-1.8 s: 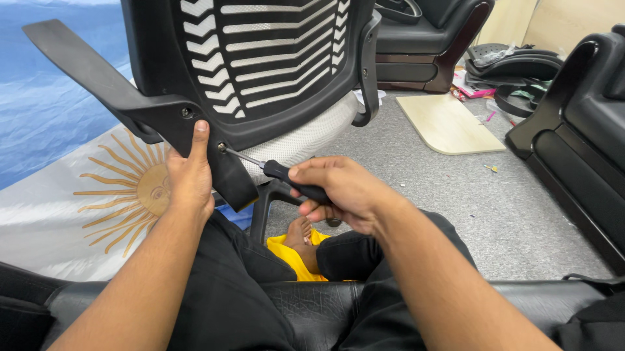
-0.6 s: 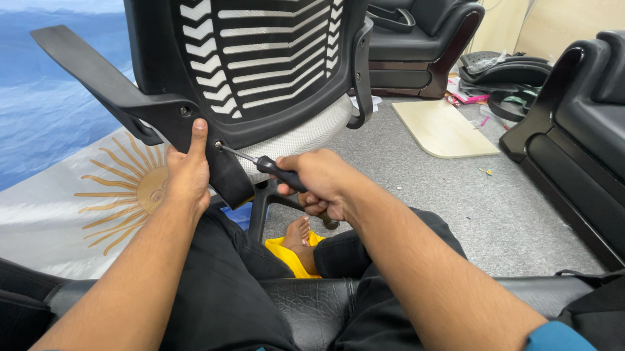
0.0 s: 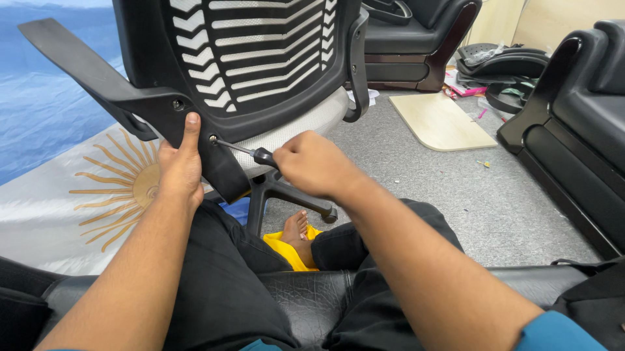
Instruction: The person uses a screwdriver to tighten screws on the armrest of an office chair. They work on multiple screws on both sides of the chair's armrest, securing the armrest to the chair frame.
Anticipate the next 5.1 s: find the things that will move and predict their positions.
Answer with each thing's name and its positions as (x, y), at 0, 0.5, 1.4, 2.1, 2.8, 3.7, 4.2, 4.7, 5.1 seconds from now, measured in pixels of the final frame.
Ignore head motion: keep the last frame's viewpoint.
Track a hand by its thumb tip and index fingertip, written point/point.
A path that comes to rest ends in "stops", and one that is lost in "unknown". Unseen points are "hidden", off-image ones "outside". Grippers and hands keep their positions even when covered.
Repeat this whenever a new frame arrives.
black-handled screwdriver: (264, 157) (262, 166) (264, 166) (265, 155) (264, 159) (264, 155) (265, 163) (292, 143) (267, 142)
left hand: (195, 115)/(191, 117) (196, 114)/(189, 118) (197, 117)/(191, 115) (193, 118)/(189, 124) (202, 159)/(199, 165) (227, 135)/(234, 143) (231, 144)/(233, 145) (231, 156)/(214, 136) (223, 148)/(212, 141)
right hand: (279, 155)/(288, 177) (269, 165)/(259, 181) (278, 167)/(271, 182) (284, 173)/(282, 152) (282, 173)/(283, 161) (278, 171)/(282, 158) (279, 177)/(288, 171) (285, 161)/(283, 163) (249, 156)/(255, 161)

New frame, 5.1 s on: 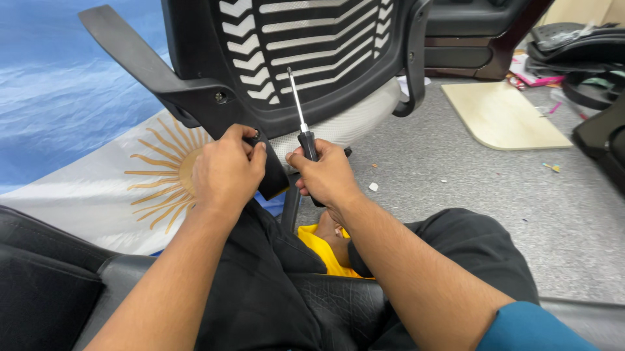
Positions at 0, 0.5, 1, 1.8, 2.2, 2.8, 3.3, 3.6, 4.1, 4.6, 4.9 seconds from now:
black-handled screwdriver: (307, 140) (272, 124) (261, 124) (253, 131) (248, 133) (250, 133) (249, 131) (251, 130) (310, 170) (311, 181) (311, 180)
left hand: (261, 146)/(251, 138) (260, 134)/(248, 139) (240, 146)/(228, 131) (245, 138)/(233, 131) (245, 139)/(230, 133) (246, 140)/(234, 133) (247, 138)/(235, 133) (244, 138)/(233, 130) (252, 132)/(235, 122) (250, 134)/(235, 125) (246, 136)/(237, 128)
right hand: (287, 156)/(293, 161) (265, 138)/(265, 138) (257, 135)/(265, 127) (260, 140)/(262, 125) (259, 141)/(262, 127) (260, 141)/(262, 126) (260, 139)/(261, 125) (260, 140)/(258, 124) (314, 176)/(305, 190) (329, 194)/(320, 189) (329, 195)/(322, 187)

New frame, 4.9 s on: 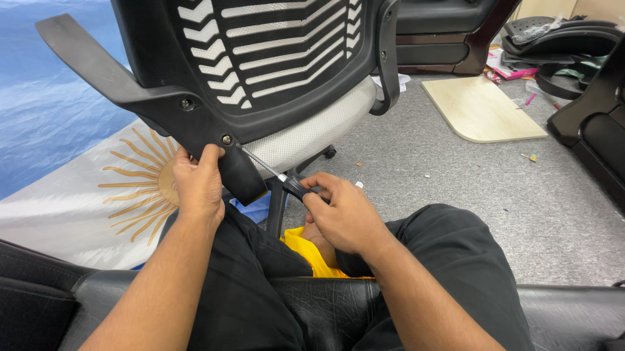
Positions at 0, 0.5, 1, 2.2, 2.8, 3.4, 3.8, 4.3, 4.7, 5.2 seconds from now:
black-handled screwdriver: (290, 184) (290, 181) (293, 174) (264, 121) (243, 127) (254, 131) (259, 132) (251, 112) (261, 127) (254, 133)
small metal screw: (227, 138) (227, 139) (228, 140) (234, 137) (234, 136) (234, 135) (234, 136) (238, 136) stops
left hand: (222, 142)/(212, 133) (227, 140)/(213, 134) (228, 140)/(213, 132) (227, 152)/(217, 136) (224, 151)/(218, 135) (226, 152)/(217, 135) (227, 151)/(219, 135) (232, 152)/(223, 133) stops
right hand: (309, 198)/(302, 190) (306, 195)/(302, 186) (309, 189)/(302, 188) (236, 137)/(247, 144) (235, 139)/(250, 145) (233, 136)/(243, 144) (234, 135)/(242, 141) (239, 133)/(252, 140) (243, 138)/(248, 133) (241, 140)/(247, 132)

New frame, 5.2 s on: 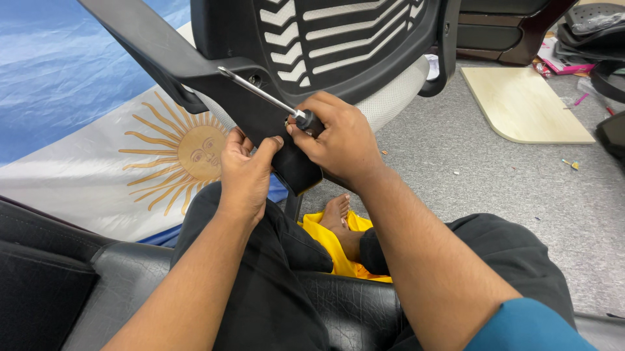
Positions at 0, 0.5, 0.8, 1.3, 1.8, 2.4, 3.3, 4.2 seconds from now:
black-handled screwdriver: (306, 120) (342, 125) (362, 167) (361, 185) (350, 179) (357, 161) (356, 154) (360, 155)
left hand: (279, 138)/(267, 120) (287, 130)/(258, 113) (288, 127)/(258, 111) (287, 132)/(261, 112) (284, 131)/(258, 110) (282, 133)/(255, 110) (274, 132)/(245, 131) (311, 130)/(319, 128)
right hand: (291, 127)/(298, 118) (327, 144)/(333, 156) (361, 186)/(355, 191) (362, 190)/(349, 185) (355, 194)/(348, 178) (383, 188)/(376, 165) (385, 184)/(380, 154) (404, 150)/(396, 174)

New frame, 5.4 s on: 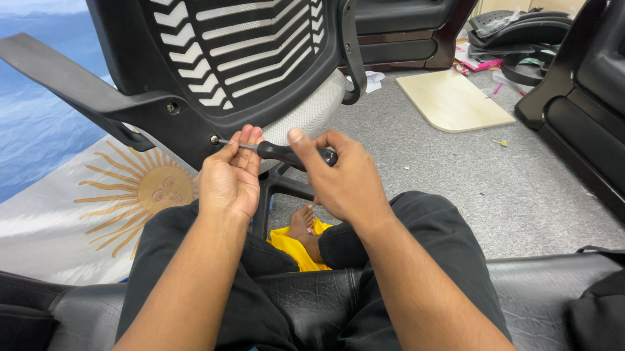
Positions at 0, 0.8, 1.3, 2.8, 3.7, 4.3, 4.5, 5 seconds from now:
black-handled screwdriver: (268, 150) (272, 144) (269, 149) (250, 151) (249, 137) (217, 141) (217, 149) (218, 150)
left hand: (232, 138)/(240, 133) (229, 131)/(235, 137) (228, 135)/(235, 135) (214, 141)/(222, 137) (189, 134)/(182, 131) (190, 132)/(182, 135) (189, 132)/(184, 132) (189, 134)/(184, 138)
right hand: (291, 143)/(309, 158) (288, 157)/(301, 128) (280, 154)/(294, 142) (258, 171)/(257, 150) (224, 140)/(220, 140) (206, 146)/(205, 136) (206, 147)/(203, 139) (208, 148)/(205, 144)

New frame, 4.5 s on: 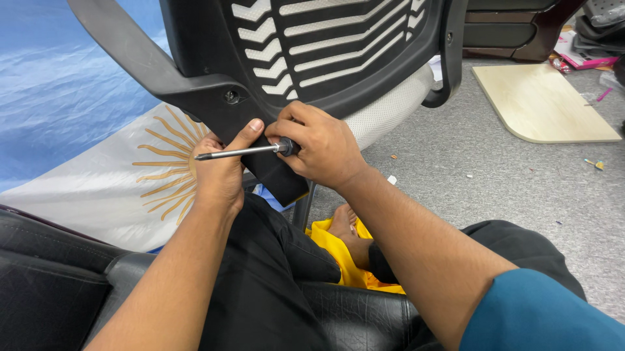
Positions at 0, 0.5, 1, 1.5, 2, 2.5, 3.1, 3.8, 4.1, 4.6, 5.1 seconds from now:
black-handled screwdriver: (284, 147) (285, 149) (282, 152) (286, 149) (299, 135) (307, 133) (304, 130) (361, 174) (348, 178) (350, 172) (347, 159)
small metal screw: hidden hidden hidden hidden hidden (270, 132) (270, 133) (275, 131) (275, 130) (282, 137) (284, 142)
left hand: (257, 126)/(250, 122) (256, 127)/(250, 129) (256, 131)/(253, 128) (259, 130)/(241, 142) (257, 128)/(252, 122) (251, 130)/(248, 121) (268, 138)/(248, 120) (275, 133)/(220, 107) (274, 136)/(221, 106) (274, 134)/(229, 110) (240, 118)/(247, 113)
right hand: (273, 144)/(271, 135) (275, 146)/(273, 140) (286, 151)/(276, 140) (287, 150)/(278, 140) (270, 139)/(283, 138) (271, 136)/(278, 135) (277, 139)/(280, 139) (373, 192)/(363, 181) (360, 195)/(355, 176) (375, 198)/(369, 166) (363, 169)/(349, 149)

